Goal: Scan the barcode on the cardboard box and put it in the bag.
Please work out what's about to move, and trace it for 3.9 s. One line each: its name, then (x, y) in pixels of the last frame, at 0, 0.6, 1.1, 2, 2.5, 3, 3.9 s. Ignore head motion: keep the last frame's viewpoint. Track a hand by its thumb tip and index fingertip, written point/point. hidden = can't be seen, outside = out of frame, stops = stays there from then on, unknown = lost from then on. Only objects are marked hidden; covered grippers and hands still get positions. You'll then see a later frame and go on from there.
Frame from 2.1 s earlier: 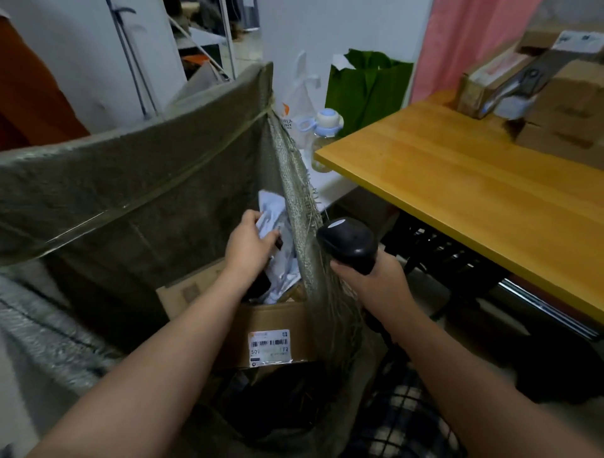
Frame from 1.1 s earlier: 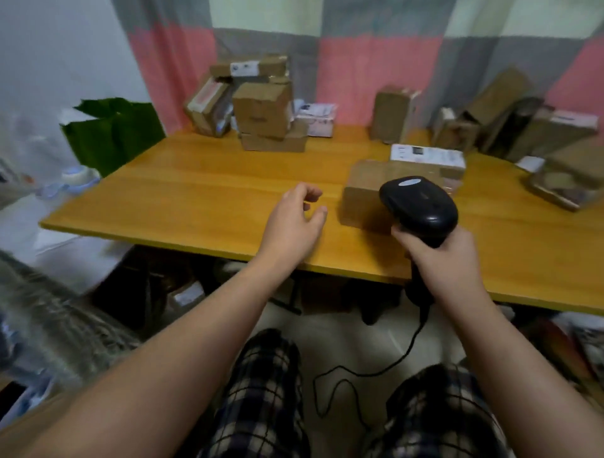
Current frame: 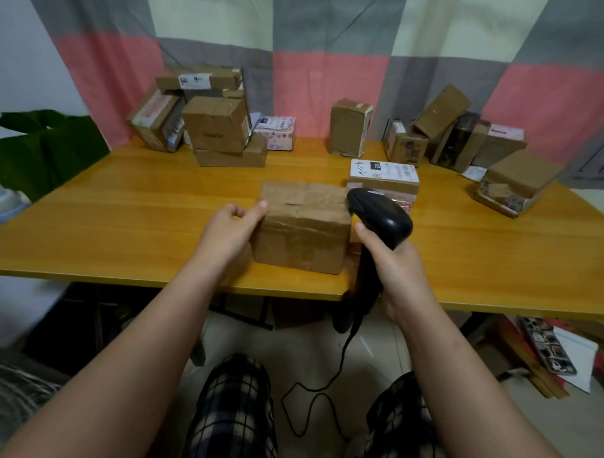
black handheld barcode scanner: (377, 231) (387, 233) (340, 234) (334, 225) (253, 260) (61, 415) (95, 345)
taped cardboard box labeled 102: (302, 227) (314, 228) (286, 195) (269, 196) (182, 231) outside outside
large gray-green woven sack: (24, 397) (24, 397) (24, 397) (24, 397) (24, 397) (24, 397) outside
left hand: (266, 197)/(256, 215) (276, 211)/(274, 217) (281, 187)/(257, 147) (265, 190)/(251, 147) (173, 236)/(130, 197) outside outside
right hand: (356, 221)/(360, 216) (365, 224)/(374, 210) (315, 234)/(316, 224) (307, 234)/(315, 248) (223, 283)/(229, 280) outside/(74, 411) (80, 401)/(73, 401)

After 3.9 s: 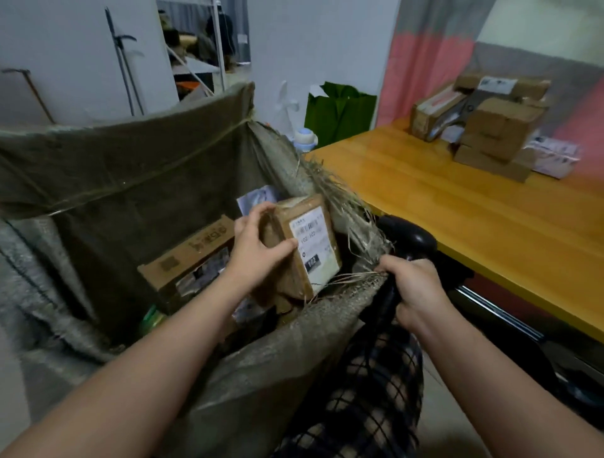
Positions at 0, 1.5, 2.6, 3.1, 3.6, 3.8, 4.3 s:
black handheld barcode scanner: (406, 242) outside outside outside outside outside outside
small cardboard box marked 4-3-2: outside outside outside (602, 209) (583, 207) (584, 207) (549, 191)
large gray-green woven sack: (184, 269) (321, 233) stops
left hand: (296, 243)/(281, 208) (569, 263)/(567, 245) outside (596, 212)/(599, 154) (578, 207)/(569, 154) (580, 208)/(570, 155) (542, 197)/(529, 136)
right hand: (373, 272)/(378, 267) outside outside outside outside outside outside

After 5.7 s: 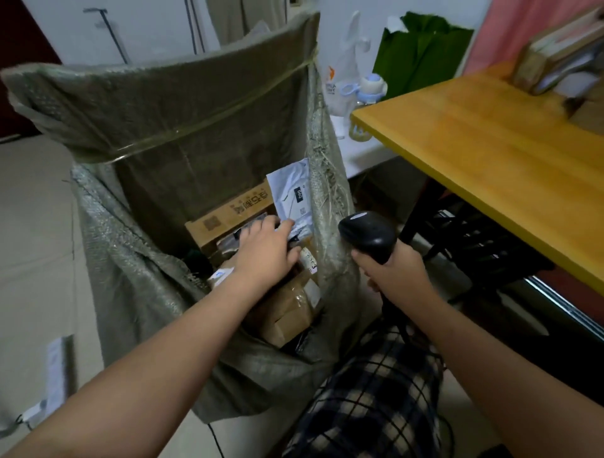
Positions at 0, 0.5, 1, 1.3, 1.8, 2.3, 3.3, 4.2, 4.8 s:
black handheld barcode scanner: (370, 238) outside outside outside outside outside outside outside outside
cube-shaped cardboard box with printed logo: outside outside outside outside outside outside outside (585, 151) (584, 152)
left hand: (300, 242)/(292, 216) (590, 198)/(586, 160) outside outside outside outside outside (603, 131)/(560, 95) outside/(556, 95)
right hand: (351, 251)/(363, 251) outside outside outside outside outside outside outside outside

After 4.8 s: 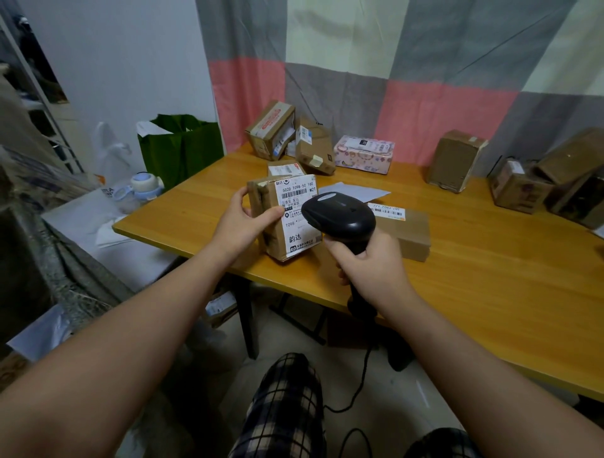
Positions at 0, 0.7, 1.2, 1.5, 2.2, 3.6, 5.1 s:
black handheld barcode scanner: (345, 227) (73, 370) (130, 347) (156, 335) (426, 248) (364, 280) (376, 285)
cube-shaped cardboard box with printed logo: (285, 216) outside (57, 380) (57, 376) hidden hidden hidden
flat cardboard box with small barcode label: (400, 231) (400, 231) (400, 231) (400, 231) (400, 231) (333, 258) (319, 242)
left hand: (281, 204)/(252, 182) outside (75, 383)/(15, 371) (70, 354)/(30, 342) (343, 238)/(333, 219) (314, 250)/(283, 256) (287, 239)/(270, 204)
right hand: (323, 235)/(333, 239) (60, 403)/(81, 371) (120, 368)/(134, 344) (143, 357)/(160, 332) (402, 249)/(418, 233) (347, 274)/(348, 270) (358, 289)/(370, 302)

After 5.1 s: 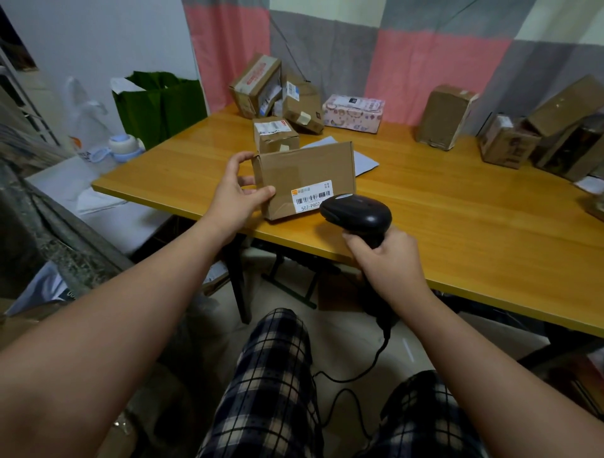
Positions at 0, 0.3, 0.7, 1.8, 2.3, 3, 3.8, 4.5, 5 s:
black handheld barcode scanner: (362, 225) (310, 221) (171, 280) (122, 362) (81, 253) (177, 286) (180, 349) (176, 280) (207, 300)
flat cardboard box with small barcode label: (305, 179) (249, 166) outside outside hidden hidden hidden hidden hidden
large gray-green woven sack: (57, 264) (57, 264) (57, 264) (57, 264) outside outside outside outside outside
left hand: (273, 187)/(255, 151) (220, 198)/(188, 156) outside outside outside outside/(131, 454) (196, 394)/(195, 403) (4, 425)/(12, 420) (119, 395)/(104, 391)
right hand: (345, 229)/(356, 242) (290, 232)/(298, 232) (150, 318)/(157, 299) (116, 405)/(118, 370) (66, 308)/(71, 275) (165, 343)/(168, 308) (165, 390)/(176, 352) (170, 329)/(172, 288) (196, 331)/(199, 304)

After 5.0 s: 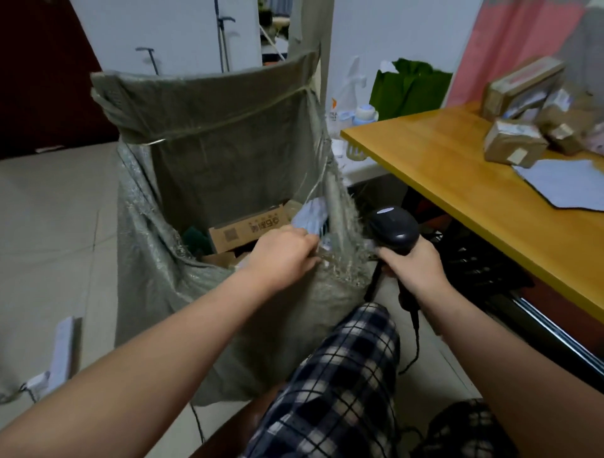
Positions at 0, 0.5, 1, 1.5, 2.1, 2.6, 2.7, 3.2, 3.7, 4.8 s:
black handheld barcode scanner: (394, 232) outside outside outside outside (584, 208) outside outside (587, 184) (358, 186)
flat pale plastic mailer: (566, 183) (566, 183) (571, 185) (579, 176) (512, 222) (517, 210) (524, 205) (540, 191) (505, 157) (294, 216)
large gray-green woven sack: (231, 231) (334, 151) stops
left hand: (322, 250)/(313, 245) (497, 190)/(483, 191) (581, 197)/(569, 191) outside (519, 165)/(509, 154) (502, 179)/(490, 178) (506, 170)/(504, 168) (524, 146)/(525, 148) (484, 121)/(487, 121) (303, 177)/(301, 175)
right hand: (376, 248)/(386, 233) (576, 185)/(576, 206) outside outside (579, 212)/(580, 207) (547, 207)/(548, 217) (571, 202)/(568, 226) (596, 195)/(593, 217) (546, 184)/(545, 205) (340, 193)/(350, 194)

